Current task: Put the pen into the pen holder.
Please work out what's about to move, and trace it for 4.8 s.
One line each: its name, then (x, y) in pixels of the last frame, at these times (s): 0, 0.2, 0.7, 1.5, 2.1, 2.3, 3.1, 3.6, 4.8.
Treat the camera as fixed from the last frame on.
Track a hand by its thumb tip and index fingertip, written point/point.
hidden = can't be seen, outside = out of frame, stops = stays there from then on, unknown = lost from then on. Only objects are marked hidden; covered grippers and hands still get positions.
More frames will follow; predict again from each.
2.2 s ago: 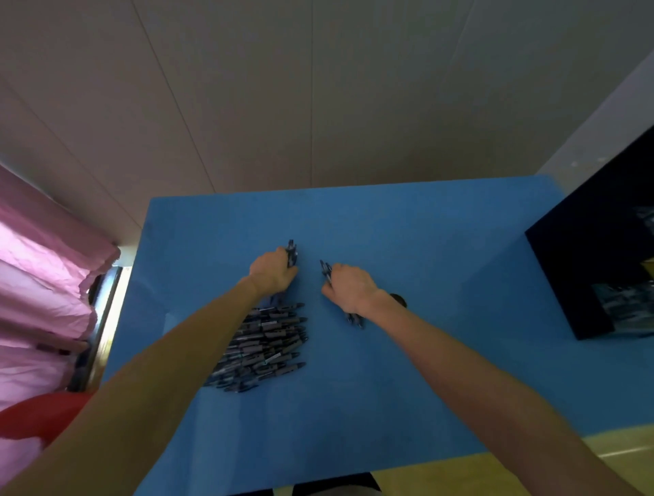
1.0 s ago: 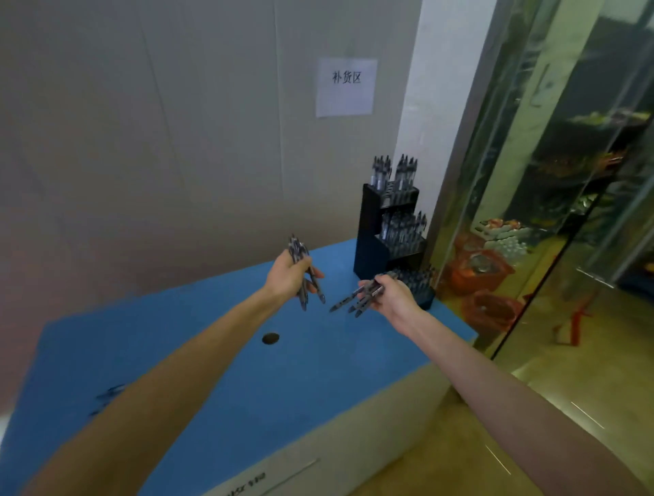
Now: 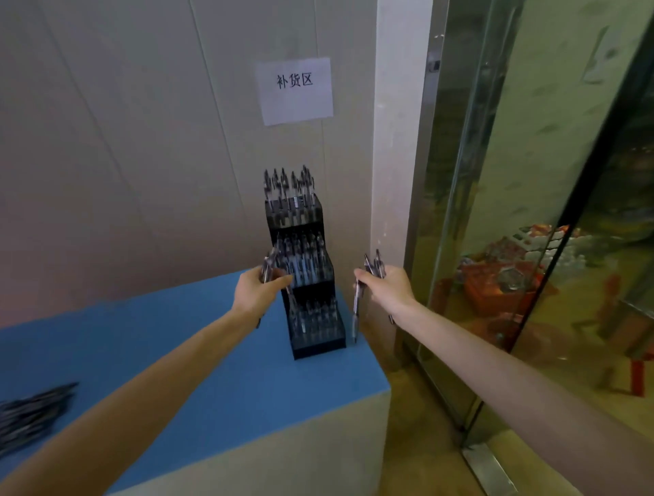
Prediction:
bunch of black pens: (271, 274) (287, 256) (304, 273) (310, 286) (310, 281) (310, 281) (304, 278) (296, 283) (270, 262)
bunch of black pens: (370, 278) (374, 254) (350, 264) (343, 276) (338, 276) (335, 280) (349, 269) (350, 265) (341, 260)
left hand: (289, 276)/(280, 285) (301, 262)/(293, 272) (317, 281)/(307, 288) (322, 294)/(312, 296) (325, 297)/(311, 301) (325, 298)/(310, 302) (313, 280)/(317, 292) (301, 287)/(312, 287) (277, 251)/(284, 263)
right hand: (357, 270)/(359, 280) (363, 248)/(365, 258) (340, 263)/(349, 275) (334, 275)/(338, 284) (328, 283)/(347, 290) (326, 288)/(344, 293) (341, 261)/(339, 271) (341, 259)/(340, 267) (330, 257)/(330, 263)

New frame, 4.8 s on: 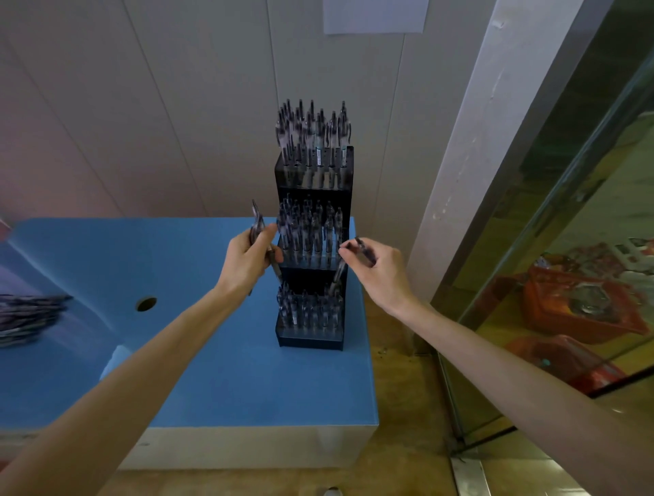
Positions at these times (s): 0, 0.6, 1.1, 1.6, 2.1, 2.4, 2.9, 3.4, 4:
bunch of black pens: (260, 235) (253, 255) (263, 255) (276, 252) (266, 252) (267, 258) (272, 269) (273, 276) (265, 271)
bunch of black pens: (358, 256) (343, 280) (333, 287) (350, 259) (328, 239) (322, 262) (315, 277) (311, 281) (303, 276)
left hand: (272, 224)/(280, 241) (262, 242)/(271, 242) (273, 246)/(282, 257) (288, 246)/(283, 237) (279, 245)/(285, 244) (284, 250)/(284, 248) (292, 263)/(291, 261) (290, 273)/(290, 274) (285, 268)/(284, 273)
right hand: (343, 249)/(342, 254) (327, 278)/(329, 282) (321, 286)/(323, 286) (339, 251)/(342, 263) (322, 234)/(321, 226) (314, 260)/(315, 249) (308, 276)/(307, 267) (306, 272)/(310, 282) (304, 269)/(313, 277)

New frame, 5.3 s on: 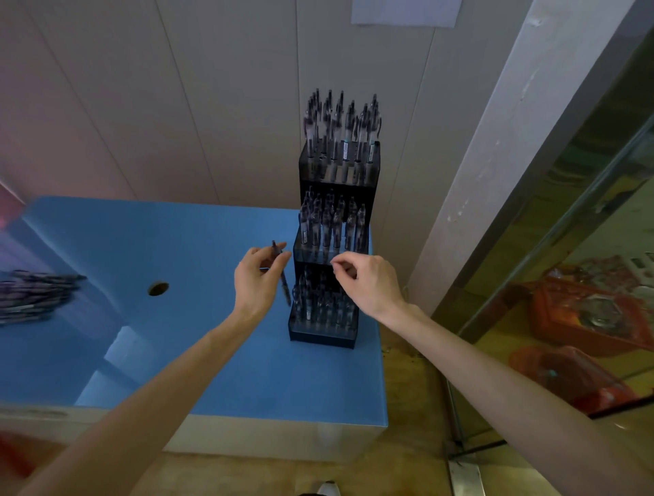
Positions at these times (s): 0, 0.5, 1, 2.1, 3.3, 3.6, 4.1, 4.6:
bunch of black pens: (281, 272) (290, 259) (289, 267) (285, 278) (287, 276) (287, 266) (292, 261) (298, 271)
bunch of black pens: (338, 269) (340, 268) (341, 272) (303, 270) (301, 276) (317, 278) (337, 270) (335, 273)
left hand: (286, 252)/(284, 245) (294, 263)/(290, 249) (286, 265)/(281, 253) (281, 272)/(279, 261) (284, 269)/(282, 258) (283, 258)/(281, 248) (289, 257)/(287, 248) (298, 269)/(299, 265)
right hand: (335, 265)/(332, 264) (337, 264)/(333, 263) (338, 269)/(334, 266) (298, 268)/(299, 265) (296, 272)/(301, 271) (306, 256)/(310, 267) (333, 260)/(333, 272) (332, 265)/(334, 273)

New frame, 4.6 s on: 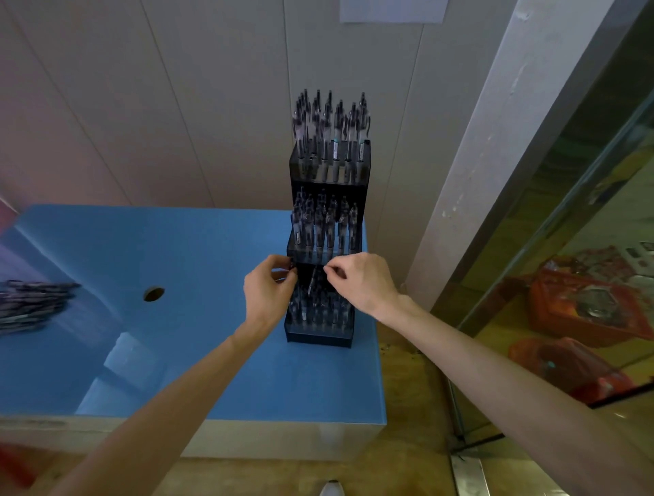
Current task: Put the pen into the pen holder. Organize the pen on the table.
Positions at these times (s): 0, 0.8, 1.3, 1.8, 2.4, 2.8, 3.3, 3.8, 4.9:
bunch of black pens: hidden hidden hidden hidden hidden hidden (5, 286) (31, 278) (58, 265)
left hand: (292, 270)/(293, 266) (272, 275)/(278, 290) (296, 284)/(286, 275) (198, 363)/(184, 314) outside outside outside outside/(2, 287) (15, 292)/(33, 283)
right hand: (326, 265)/(328, 273) (304, 278)/(306, 280) (321, 285)/(320, 271) (267, 364)/(278, 309) (63, 364)/(80, 310) outside/(10, 290) (20, 284)/(36, 269) (44, 284)/(54, 279) (58, 279)/(70, 269)

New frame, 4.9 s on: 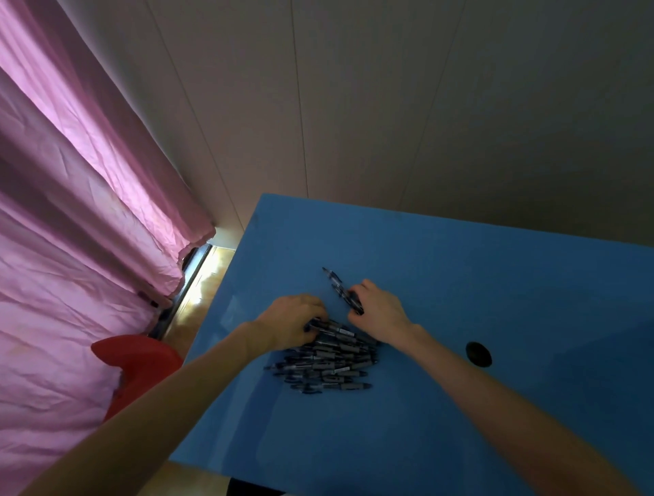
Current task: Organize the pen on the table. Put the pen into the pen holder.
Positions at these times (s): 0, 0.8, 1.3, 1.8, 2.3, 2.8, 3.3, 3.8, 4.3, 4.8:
bunch of black pens: (345, 292) (347, 296) (370, 290) (375, 295) (379, 297) (388, 302) (398, 303) (425, 318) (524, 360) outside
bunch of black pens: (329, 328) (320, 320) (332, 307) (336, 305) (345, 299) (359, 304) (348, 298) (334, 274) (377, 271) outside
left hand: (317, 328)/(326, 315) (294, 320)/(300, 306) (318, 301)/(325, 268) (338, 294)/(334, 266) (358, 299)/(333, 277) (367, 301)/(354, 295) (358, 296)/(343, 305) (340, 269)/(341, 276) (394, 275)/(386, 294) outside
right hand: (349, 311)/(350, 295) (350, 311)/(351, 294) (370, 305)/(379, 301) (369, 277)/(376, 280) (371, 292)/(384, 294) (377, 298)/(392, 300) (389, 297)/(403, 307) (418, 302)/(414, 315) (521, 326)/(515, 333) outside

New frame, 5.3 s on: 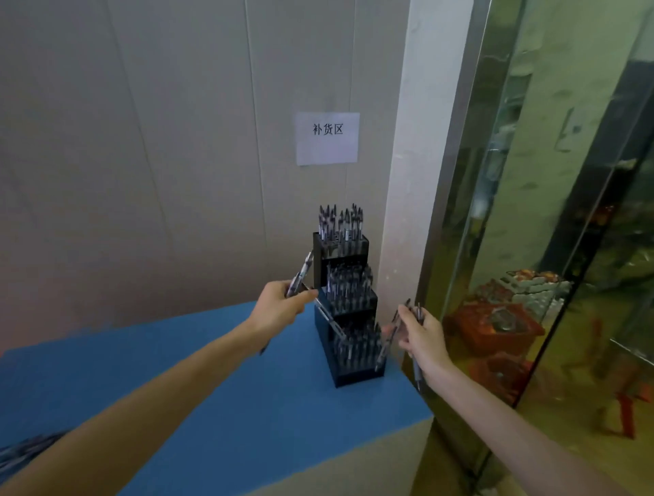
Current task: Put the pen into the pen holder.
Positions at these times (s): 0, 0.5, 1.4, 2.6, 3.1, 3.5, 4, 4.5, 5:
bunch of black pens: (407, 332) (433, 262) (377, 245) (385, 241) (390, 243) (384, 245) (380, 252) (378, 253) (380, 223)
bunch of black pens: (297, 289) (325, 229) (328, 237) (337, 245) (333, 248) (338, 249) (338, 253) (333, 243) (324, 227)
left hand: (313, 292)/(306, 303) (339, 232)/(333, 242) (332, 242)/(326, 239) (339, 250)/(333, 254) (335, 256)/(323, 261) (340, 256)/(331, 262) (339, 255)/(327, 268) (338, 245)/(326, 260) (328, 213)/(331, 228)
right hand: (403, 309)/(402, 319) (422, 245)/(421, 238) (368, 248)/(369, 239) (374, 234)/(369, 239) (379, 234)/(373, 239) (374, 237)/(370, 238) (369, 249)/(365, 247) (368, 251)/(363, 252) (381, 199)/(378, 217)

